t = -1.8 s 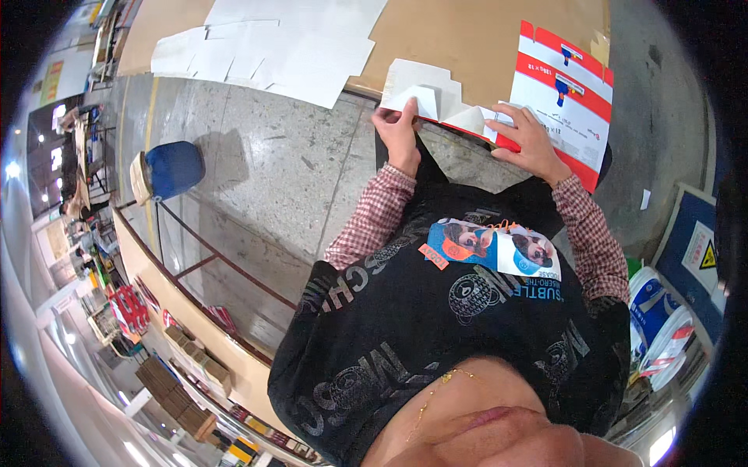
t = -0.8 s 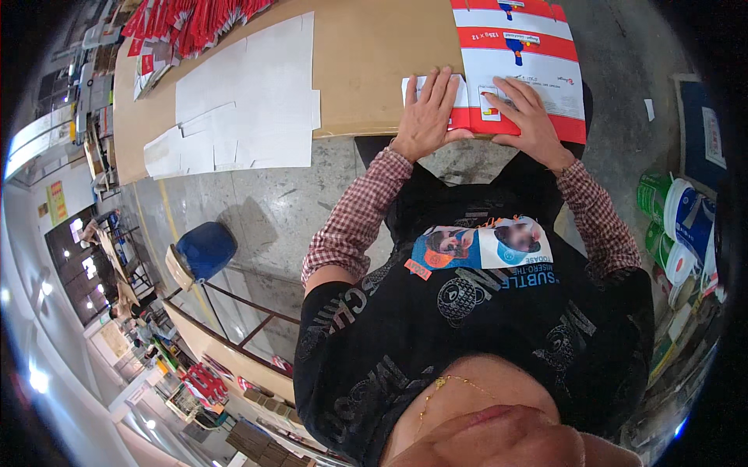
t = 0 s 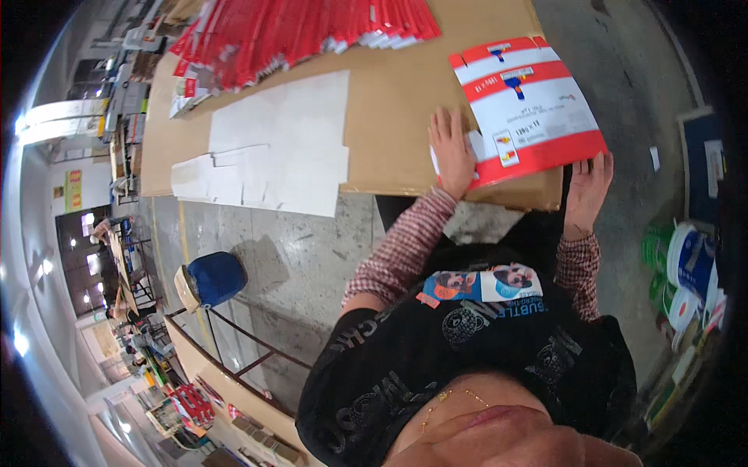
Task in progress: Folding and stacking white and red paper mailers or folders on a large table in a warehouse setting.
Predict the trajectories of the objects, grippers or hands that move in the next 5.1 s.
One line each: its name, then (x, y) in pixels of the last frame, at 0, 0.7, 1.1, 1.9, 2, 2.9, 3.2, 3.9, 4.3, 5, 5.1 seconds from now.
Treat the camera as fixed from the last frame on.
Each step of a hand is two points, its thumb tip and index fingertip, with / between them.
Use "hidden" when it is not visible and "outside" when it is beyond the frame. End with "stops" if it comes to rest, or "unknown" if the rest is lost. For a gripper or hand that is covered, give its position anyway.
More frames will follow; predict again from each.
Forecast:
red and white carton blank: (524, 111) (482, 12) (434, 7) hidden hidden hidden hidden hidden hidden hidden hidden
red and white carton blank: (278, 146) (278, 146) (278, 146) (278, 146) (278, 146) (277, 149) (276, 163) (484, 134) (489, 132) (501, 129) (510, 132)
left hand: (464, 137)/(457, 109) (410, 150)/(386, 132) (425, 151)/(399, 132) (444, 161)/(420, 139) (442, 159)/(417, 138) (359, 184)/(336, 181) (346, 178)/(345, 175) (508, 162)/(505, 158) (524, 165)/(522, 152) (530, 186)/(530, 145) (538, 192)/(537, 142)
right hand: (602, 158)/(605, 145) (525, 19)/(515, 1) outside (323, 18)/outside (323, 26)/(336, 0) (512, 152)/(506, 119) (504, 153)/(501, 116) (587, 169)/(589, 160) (549, 160)/(548, 141) (542, 157)/(535, 136) (545, 158)/(539, 135)

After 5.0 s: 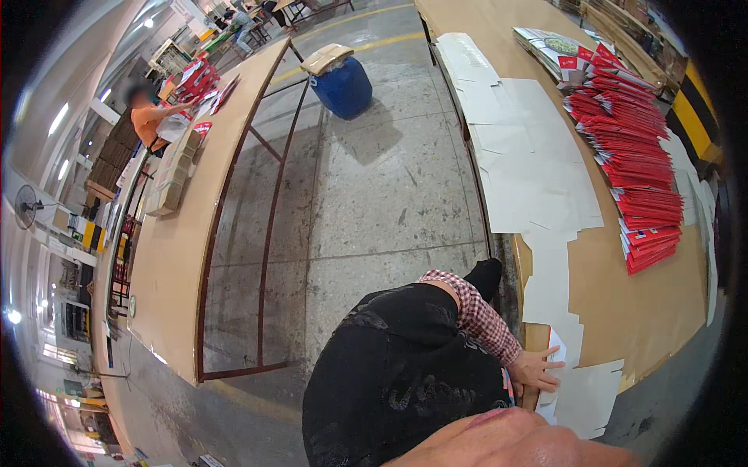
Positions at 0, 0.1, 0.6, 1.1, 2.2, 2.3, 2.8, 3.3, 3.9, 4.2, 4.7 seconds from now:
red and white carton blank: (570, 368) (570, 376) (566, 385) (565, 370) (572, 383) (573, 385) (567, 386) (597, 383) (652, 297) hidden hidden
red and white carton blank: (534, 158) (534, 158) (534, 158) (534, 158) (534, 158) (534, 158) (534, 158) (534, 158) (534, 158) (529, 159) (551, 297)
left hand: (517, 397)/(552, 390) (513, 405)/(555, 396) (521, 350)/(529, 344) (527, 313)/(534, 303) (511, 365)/(557, 343) (513, 365)/(558, 344) (531, 361)/(562, 341) (547, 355)/(573, 343) (545, 306)/(562, 283) (510, 244)/(513, 228) (510, 383)/(524, 376)
right hand: (543, 403)/(558, 393) (542, 405)/(559, 396) (554, 404)/(584, 406) (534, 381)/(544, 381) (517, 386)/(548, 369) (519, 386)/(550, 372) (524, 398)/(543, 394) (548, 379)/(561, 386) (643, 283)/(652, 284) (632, 315)/(633, 315) (537, 388)/(552, 375)

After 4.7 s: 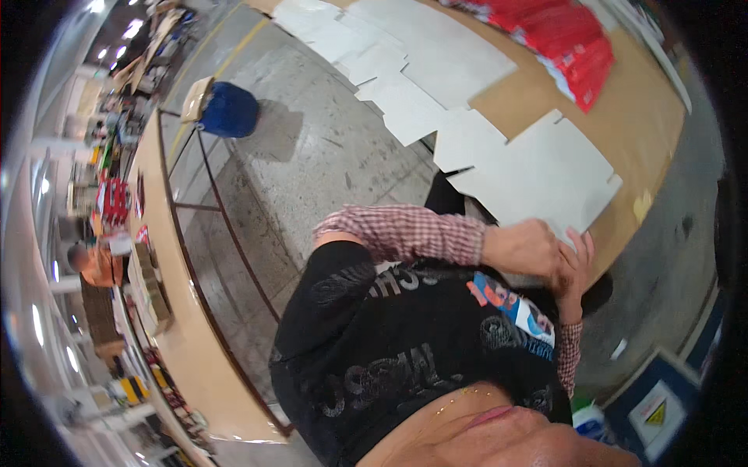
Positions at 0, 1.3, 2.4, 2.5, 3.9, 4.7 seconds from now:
red and white carton blank: (508, 169) (572, 238) (565, 212) (566, 212) (582, 236) (605, 241)
left hand: (525, 269)/(533, 256) (530, 250)/(550, 242) (497, 187)/(495, 175) (489, 187)/(487, 176) (521, 239)/(545, 200) (543, 219)/(563, 204)
right hand: (555, 258)/(561, 238) (556, 284)/(571, 270) (547, 254)/(564, 236) (544, 248)/(558, 233) (532, 252)/(554, 227) (582, 285)/(589, 276)

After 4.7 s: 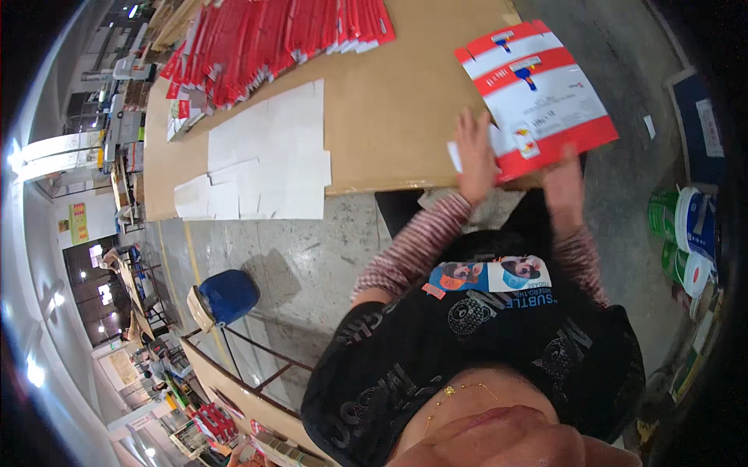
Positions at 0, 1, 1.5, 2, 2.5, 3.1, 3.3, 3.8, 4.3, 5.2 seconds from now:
red and white carton blank: (263, 158) (260, 153) (423, 150) (494, 133) (507, 130) (541, 146) (490, 123) (472, 124) (472, 129) (476, 135)
left hand: (482, 142)/(480, 113) (325, 200)/(316, 194) (501, 212)/(505, 185) (498, 163)/(498, 151) (464, 157)/(454, 139) (549, 222)/(554, 162) (511, 208)/(513, 170) (427, 162)/(418, 152) (422, 176)/(405, 165) (384, 198)/(370, 198)
right hand: (566, 148)/(565, 131) (439, 44)/(435, 36) (523, 176)/(516, 164) (574, 155)/(581, 131) (532, 174)/(523, 151) (599, 160)/(604, 143) (537, 149)/(521, 116) (507, 153)/(504, 119) (457, 157)/(447, 132) (462, 197)/(441, 173)

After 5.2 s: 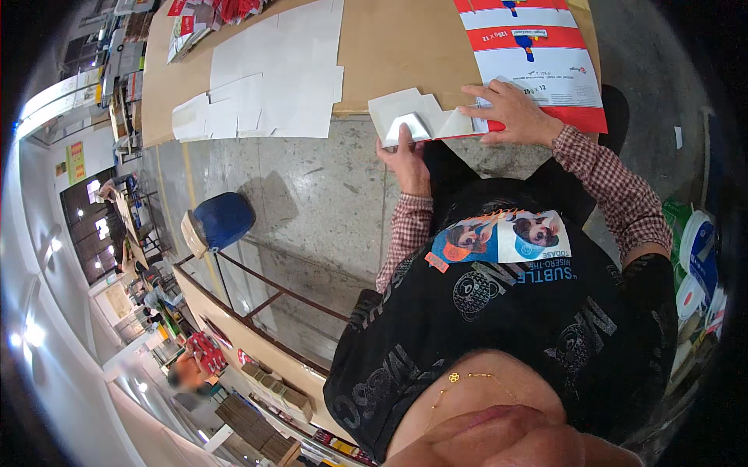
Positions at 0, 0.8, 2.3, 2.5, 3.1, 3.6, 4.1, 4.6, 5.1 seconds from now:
red and white carton blank: (514, 76) (526, 66) outside hidden hidden hidden hidden hidden hidden
red and white carton blank: (271, 76) (271, 76) (271, 76) (273, 76) (373, 63) (530, 76) (536, 76) (530, 72) (555, 66)
left hand: (399, 127)/(383, 126) (495, 132)/(472, 70) (448, 80)/(425, 59) (369, 100)/(353, 92) (449, 123)/(450, 111) (519, 126)/(524, 109) (514, 144)/(533, 107) (535, 124)/(549, 99) (560, 189)/(591, 141)
right hand: (485, 139)/(466, 109) (522, 123)/(510, 88) outside outside (526, 87)/(514, 66) (611, 153)/(612, 126) (564, 128)/(561, 105) (574, 126)/(570, 108) (576, 100)/(572, 67)

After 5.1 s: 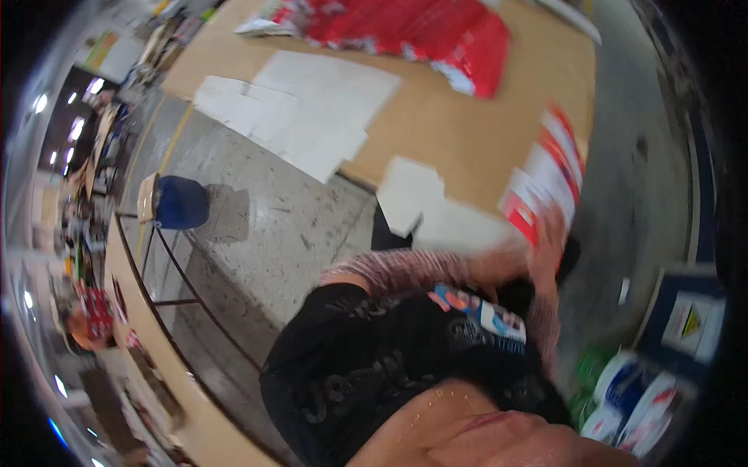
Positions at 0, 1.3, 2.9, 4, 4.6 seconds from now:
red and white carton blank: (526, 204) (502, 206) (526, 190) hidden hidden
left hand: (493, 304)/(533, 270) (399, 209)/(373, 185) (486, 195)/(489, 172) (404, 175)/(397, 166) (346, 164)/(340, 161)
right hand: (532, 234)/(539, 208) (450, 247)/(451, 223) (575, 245)/(571, 234) (509, 91)/(507, 85) (530, 152)/(523, 145)

